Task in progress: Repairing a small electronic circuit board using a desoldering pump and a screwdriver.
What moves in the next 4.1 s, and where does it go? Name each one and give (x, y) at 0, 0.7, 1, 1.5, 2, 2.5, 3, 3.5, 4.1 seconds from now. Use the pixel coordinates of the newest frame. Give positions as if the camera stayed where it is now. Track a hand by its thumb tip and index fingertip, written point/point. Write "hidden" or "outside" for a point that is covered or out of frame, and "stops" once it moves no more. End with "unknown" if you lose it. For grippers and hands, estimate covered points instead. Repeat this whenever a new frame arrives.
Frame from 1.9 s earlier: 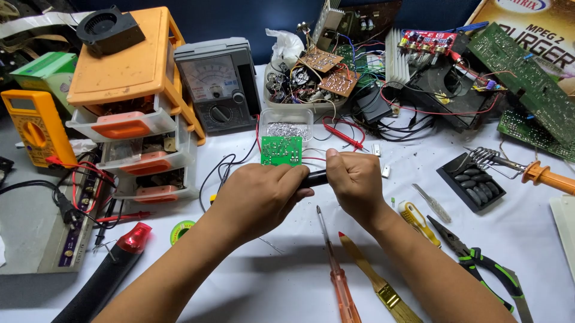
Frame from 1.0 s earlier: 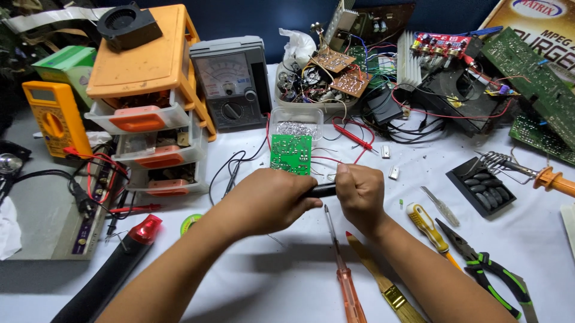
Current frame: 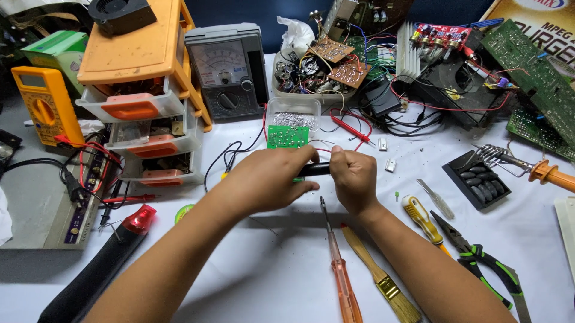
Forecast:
black desoldering pump with yellow plunger: (280, 173) (279, 179) (277, 169) (271, 172) (261, 175) (238, 163) (241, 160) (243, 150) (244, 86)
small black pump nozzle cap: hidden hidden hidden hidden hidden (303, 163) (305, 162) (307, 159) (305, 97)
left hand: (308, 187)/(305, 167) (308, 187)/(305, 170) (309, 167)/(302, 171) (302, 182)/(303, 167) (301, 183)/(292, 169) (282, 169)/(272, 161) (278, 170)/(273, 159) (283, 165)/(277, 154) (289, 99)/(279, 94)
right hand: (337, 144)/(341, 180) (336, 147)/(338, 184) (342, 145)/(341, 181) (336, 151)/(332, 185) (324, 149)/(319, 181) (300, 168)/(293, 157) (302, 168)/(298, 153) (303, 165)/(302, 149) (306, 101)/(302, 95)

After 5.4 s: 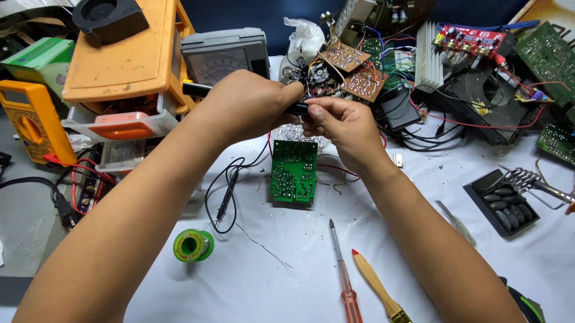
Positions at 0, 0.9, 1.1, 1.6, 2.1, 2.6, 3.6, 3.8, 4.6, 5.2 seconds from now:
left hand: (291, 117)/(295, 95) (295, 117)/(288, 107) (292, 116)/(284, 106) (291, 114)/(283, 106) (291, 111)/(283, 106) (289, 115)/(285, 105) (290, 111)/(288, 98) (289, 115)/(288, 102) (292, 109)/(284, 98) (282, 114)/(283, 101)
right hand: (313, 107)/(307, 102) (314, 107)/(307, 102) (310, 110)/(307, 102) (306, 111)/(307, 100) (307, 110)/(306, 97) (310, 107)/(305, 102) (309, 105)/(306, 94) (308, 107)/(304, 102) (307, 111)/(309, 89) (315, 118)/(306, 100)

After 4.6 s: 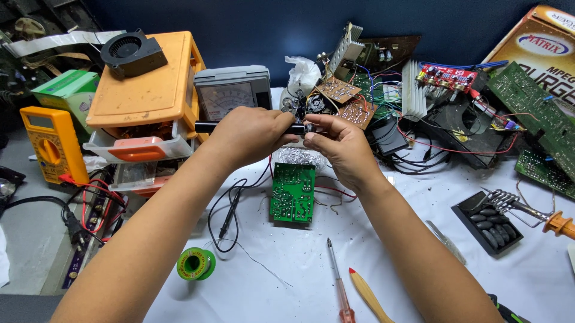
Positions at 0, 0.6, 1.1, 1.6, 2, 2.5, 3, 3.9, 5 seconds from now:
black desoldering pump with yellow plunger: (250, 128) (243, 128) (244, 129) (241, 123) (238, 120) (247, 92) (253, 129) (247, 168) (225, 123)
small black pump nozzle cap: (314, 129) (316, 140) (316, 141) (316, 141) (318, 141) (315, 146) (324, 152) (334, 222) (343, 244)
left hand: (292, 136)/(285, 126) (283, 140)/(283, 128) (278, 144)/(283, 133) (275, 139)/(279, 134) (268, 137)/(277, 133) (271, 125)/(286, 132) (280, 149)/(291, 137) (269, 180)/(269, 174) (259, 143)/(260, 133)
right hand: (305, 137)/(307, 118) (313, 143)/(304, 127) (315, 143)/(306, 130) (314, 145)/(306, 132) (314, 145)/(309, 132) (313, 153)/(309, 140) (321, 157)/(318, 143) (329, 213)/(325, 197) (305, 137)/(307, 143)

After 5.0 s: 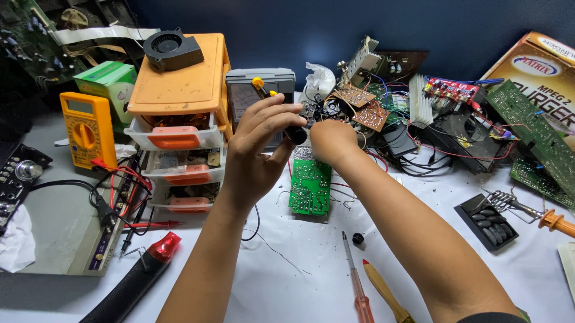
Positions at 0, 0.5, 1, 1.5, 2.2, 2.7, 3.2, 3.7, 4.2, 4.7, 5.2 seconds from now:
black desoldering pump with yellow plunger: (279, 111) (286, 123) (301, 143) (296, 145) (284, 282) (285, 280) (285, 280) (285, 280) (285, 280) (288, 277) (285, 159)
thin metal pin: hidden hidden (331, 125) (323, 130) (329, 130) (330, 134) (332, 132) (327, 131) (335, 135) (343, 140) (346, 135)
left hand: (300, 134)/(306, 123) (307, 136)/(313, 123) (321, 136)/(320, 128) (314, 139)/(318, 125) (319, 277)/(319, 268) (326, 143)/(325, 132) (325, 134)/(329, 132) (315, 121)/(316, 126) (309, 138)/(330, 102) (311, 290)/(299, 266) (294, 165)/(294, 144)
right hand: (321, 138)/(322, 145) (316, 123)/(316, 125) (341, 116)/(337, 116) (325, 131)/(324, 129) (336, 131)/(334, 131) (338, 131)/(335, 127) (340, 131)/(335, 129) (343, 135)/(337, 129) (332, 142)/(330, 141) (359, 142)/(363, 142) (365, 138)/(354, 129)

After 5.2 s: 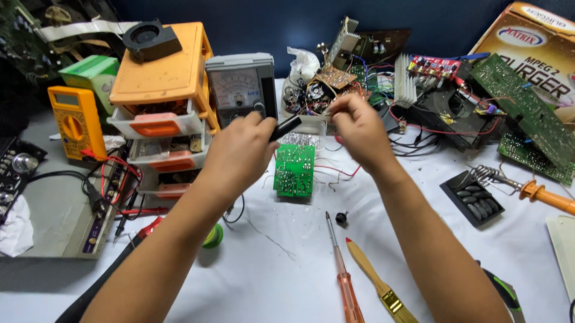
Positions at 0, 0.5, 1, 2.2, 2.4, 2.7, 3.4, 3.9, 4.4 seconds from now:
black desoldering pump with yellow plunger: (261, 143) (287, 85) (297, 81) (282, 75) (280, 67) (276, 75) (287, 76) stops
thin metal pin: (321, 117) hidden hidden hidden hidden (326, 79) stops
left hand: (271, 148)/(270, 128) (304, 97)/(305, 104) (284, 59)/(304, 58) (271, 61)/(277, 52) (286, 61)/(276, 47) (252, 50)/(268, 51) (267, 55)/(280, 63) (267, 56)/(285, 65) (264, 56)/(285, 61)
right hand: (339, 118)/(329, 110) (303, 122)/(303, 120) (305, 120)/(307, 113) (302, 108)/(303, 97) (306, 104)/(305, 91) (346, 87)/(327, 71) (337, 98)/(347, 89) stops

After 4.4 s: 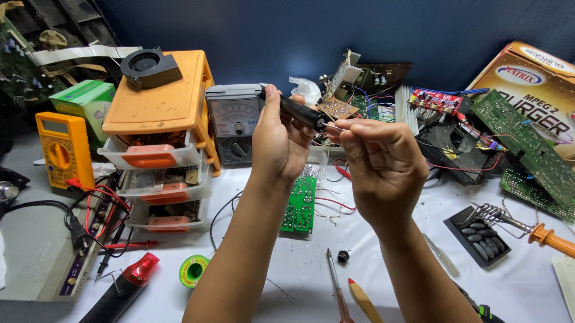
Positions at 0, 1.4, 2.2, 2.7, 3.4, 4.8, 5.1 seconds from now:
black desoldering pump with yellow plunger: (295, 109) (250, 112) (234, 123) (233, 124) (231, 124) (224, 122) (221, 121)
thin metal pin: (333, 127) (316, 128) (308, 140) (306, 141) stops
left hand: (268, 89)/(288, 94) (218, 98)/(234, 97) (209, 109)/(215, 112) (208, 111)/(214, 117) (205, 109)/(211, 118) (197, 109)/(205, 116) (195, 109)/(203, 117)
right hand: (346, 139)/(358, 137) (331, 130)/(334, 129) (319, 140)/(318, 145) (314, 147)/(318, 143) (312, 148)/(310, 142) (317, 147)/(316, 140) (326, 141)/(324, 132)

